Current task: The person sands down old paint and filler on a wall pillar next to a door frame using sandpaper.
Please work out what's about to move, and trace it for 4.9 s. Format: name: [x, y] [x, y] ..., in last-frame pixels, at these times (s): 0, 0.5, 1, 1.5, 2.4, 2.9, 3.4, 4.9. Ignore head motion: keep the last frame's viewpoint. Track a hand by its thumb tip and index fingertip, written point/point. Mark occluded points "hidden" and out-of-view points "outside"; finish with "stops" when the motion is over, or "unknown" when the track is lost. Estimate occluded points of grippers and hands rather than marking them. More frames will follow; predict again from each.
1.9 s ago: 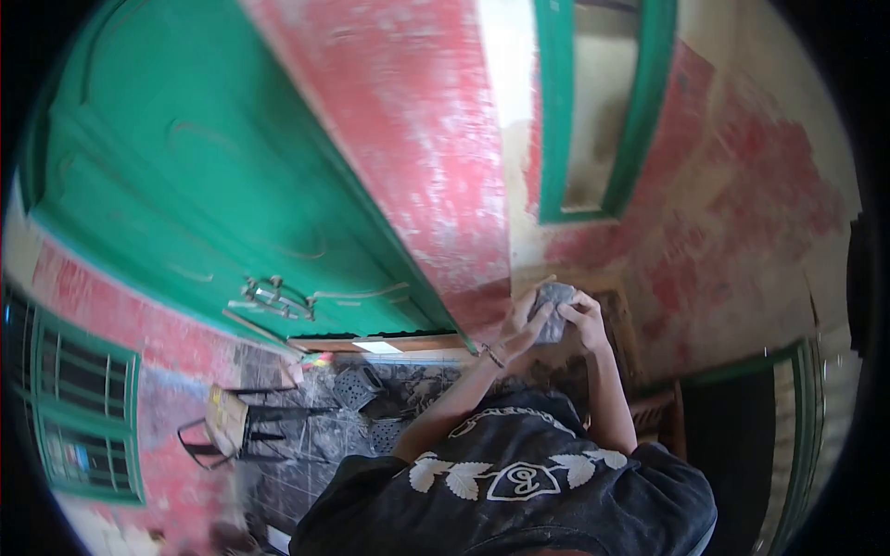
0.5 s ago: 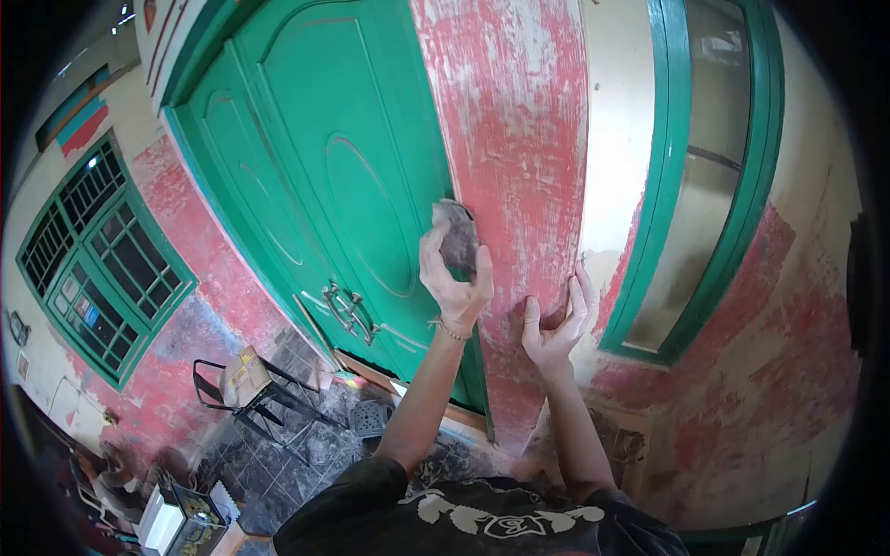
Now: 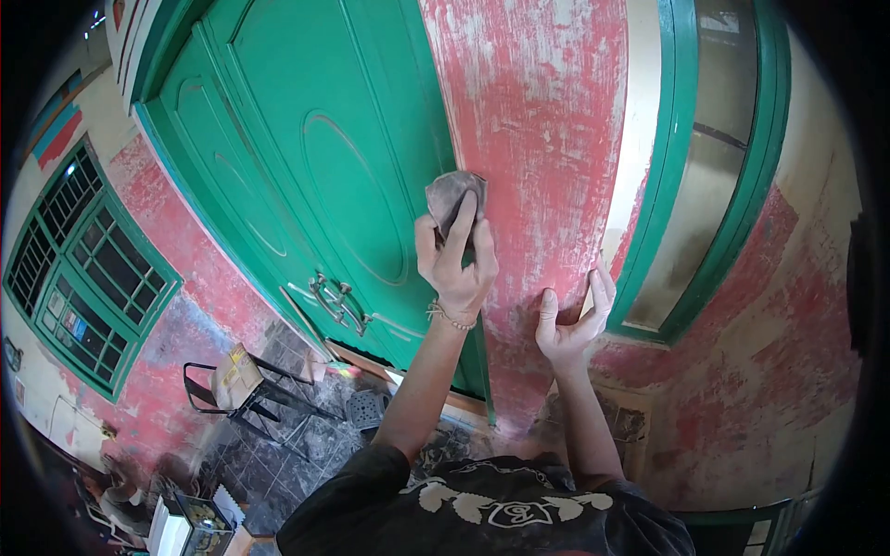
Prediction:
folded gray sandpaper: [456, 202] [466, 213] [436, 182] [457, 221] [435, 143] [429, 140] [451, 208] [464, 160]
left hand: [473, 218]/[469, 194] [486, 221]/[472, 203] [453, 187]/[451, 175] [470, 216]/[468, 202] [449, 161]/[443, 129] [453, 159]/[449, 136] [470, 210]/[466, 197] [464, 174]/[457, 136]
right hand: [555, 290]/[596, 268] [556, 293]/[599, 271] [558, 295]/[595, 265] [561, 297]/[593, 269] [561, 293]/[591, 268] [552, 293]/[599, 256] [555, 264]/[609, 219] [550, 279]/[602, 233]

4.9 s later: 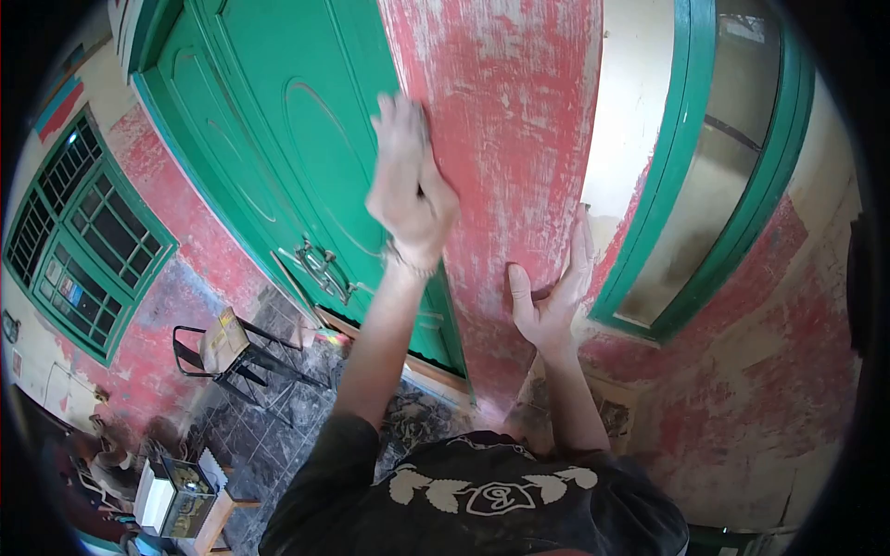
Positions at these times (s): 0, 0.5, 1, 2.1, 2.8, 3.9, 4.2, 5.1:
folded gray sandpaper: [416, 128] [415, 108] [401, 96] [442, 205] [415, 63] [404, 22] outside outside
left hand: [417, 143]/[409, 102] [415, 130]/[405, 89] [400, 112]/[389, 75] [444, 218]/[433, 187] [416, 87]/[413, 47] [407, 33]/outside outside unknown
right hand: [517, 264]/[579, 218] [516, 266]/[579, 223] [515, 275]/[577, 232] [514, 275]/[576, 235] [516, 276]/[576, 236] [519, 254]/[576, 192] [511, 157]/[536, 69] [507, 202]/[518, 133]

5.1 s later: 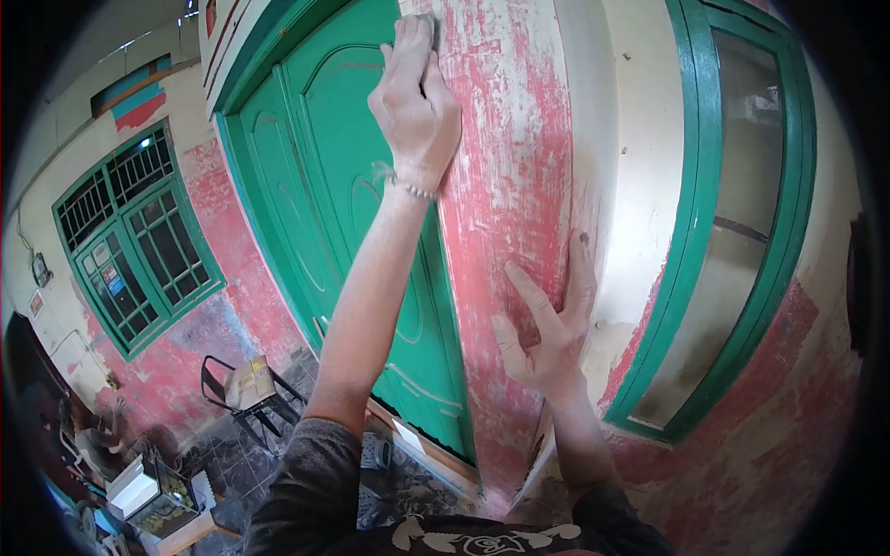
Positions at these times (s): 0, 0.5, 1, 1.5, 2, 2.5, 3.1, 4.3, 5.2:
folded gray sandpaper: [428, 35] [471, 12] [517, 43] [537, 169] [529, 182] [474, 181] [482, 119] [537, 164] [557, 62]
left hand: [425, 56]/[428, 18] [480, 48]/outside [551, 92]/[493, 22] [567, 224]/[520, 145] [540, 201]/[520, 134] [486, 221]/[483, 170] [505, 137]/[507, 95] [525, 180]/[541, 131] outside
right hand: [503, 313]/[513, 265] [508, 329]/[517, 272] [592, 332]/[607, 254] [573, 348]/[585, 280] [557, 350]/[573, 298] [541, 342]/[562, 303] [533, 336]/[556, 306] [516, 319]/[570, 271] [516, 329]/[560, 286]

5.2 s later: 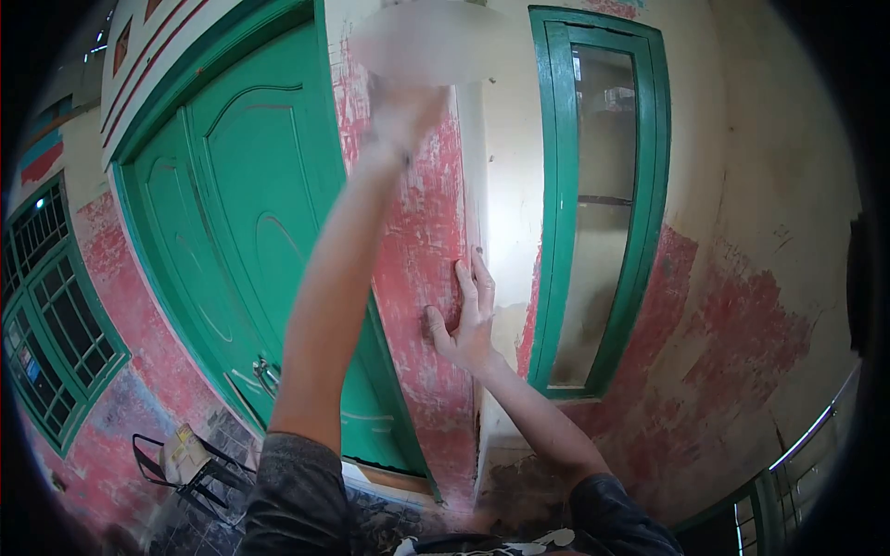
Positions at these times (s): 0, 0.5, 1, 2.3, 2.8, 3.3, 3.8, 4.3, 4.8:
folded gray sandpaper: [451, 102] [460, 62] [454, 52] outside [419, 4] [447, 18] [453, 68] [432, 40] [434, 133]
left hand: [429, 51]/[427, 5] [478, 97]/[460, 42] [472, 91]/[456, 45] [424, 6]/outside [429, 39]/[422, 25] [460, 48]/[445, 5] [471, 91]/[454, 36] [444, 55]/[424, 16] [443, 148]/[420, 105]
right hand: [435, 307]/[464, 261] [433, 308]/[463, 263] [436, 312]/[470, 264] [445, 317]/[472, 264] [443, 319]/[470, 265] [447, 321]/[470, 268] [446, 312]/[471, 251] [445, 143]/[475, 83] [460, 219]/[473, 157]

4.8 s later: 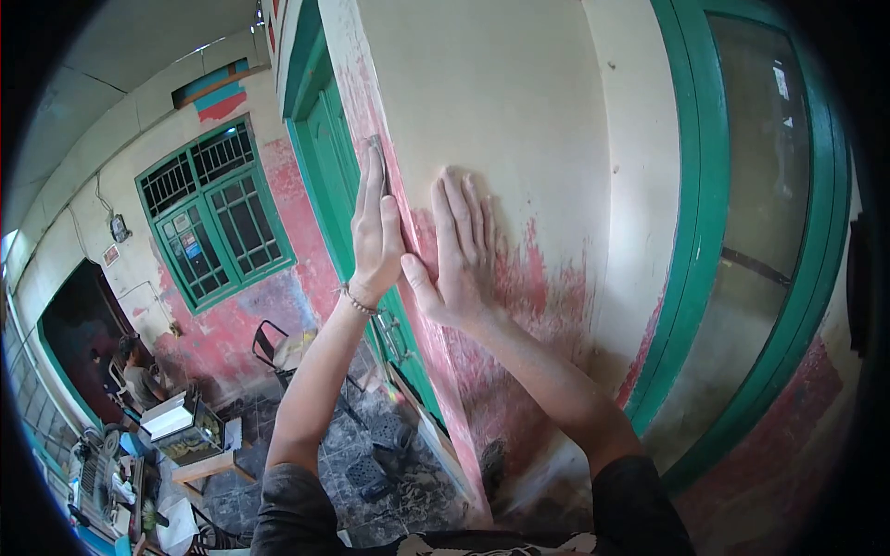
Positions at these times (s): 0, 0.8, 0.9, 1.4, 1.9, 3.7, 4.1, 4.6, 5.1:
folded gray sandpaper: [378, 160] [421, 381] [424, 393] [434, 435] [436, 471] hidden outside [437, 475] [412, 406]
left hand: [379, 178]/[367, 130] [459, 443]/[453, 421] [448, 448]/[449, 428] [423, 432]/[431, 435] [427, 444]/[434, 435] [498, 516]/[503, 535] [484, 499]/[489, 510] [439, 482]/[459, 480] [396, 389]/[416, 371]
right hand: [410, 252]/[443, 181] [430, 327]/[464, 277] [448, 343]/[483, 303] [468, 483]/[495, 484] [455, 482]/[460, 480] outside outside [409, 480]/[414, 486] [402, 412]/[413, 405]

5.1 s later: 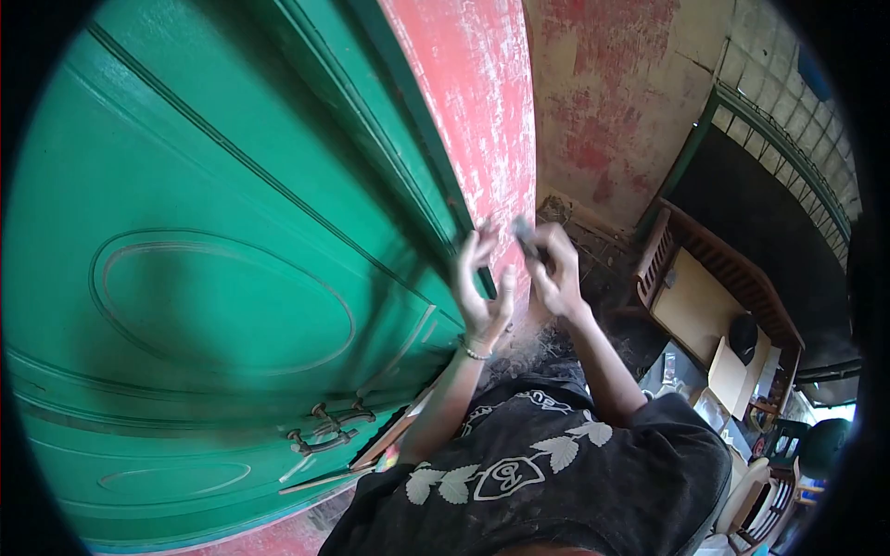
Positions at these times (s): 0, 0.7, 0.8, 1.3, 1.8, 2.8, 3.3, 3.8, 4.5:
folded gray sandpaper: [526, 239] [483, 204] [486, 228] [450, 174] [486, 206] [485, 212] [485, 192] [490, 175] [486, 141]
left hand: [509, 265]/[475, 234] [417, 200]/[401, 171] stops
right hand: [534, 258]/[526, 237] [477, 204]/[470, 197] [475, 228]/[477, 221] [436, 190]/[434, 170] [470, 208]/[472, 202] [469, 208]/[474, 199] [466, 196]/[467, 186] [470, 183]/[470, 172] [464, 157]/[468, 137]

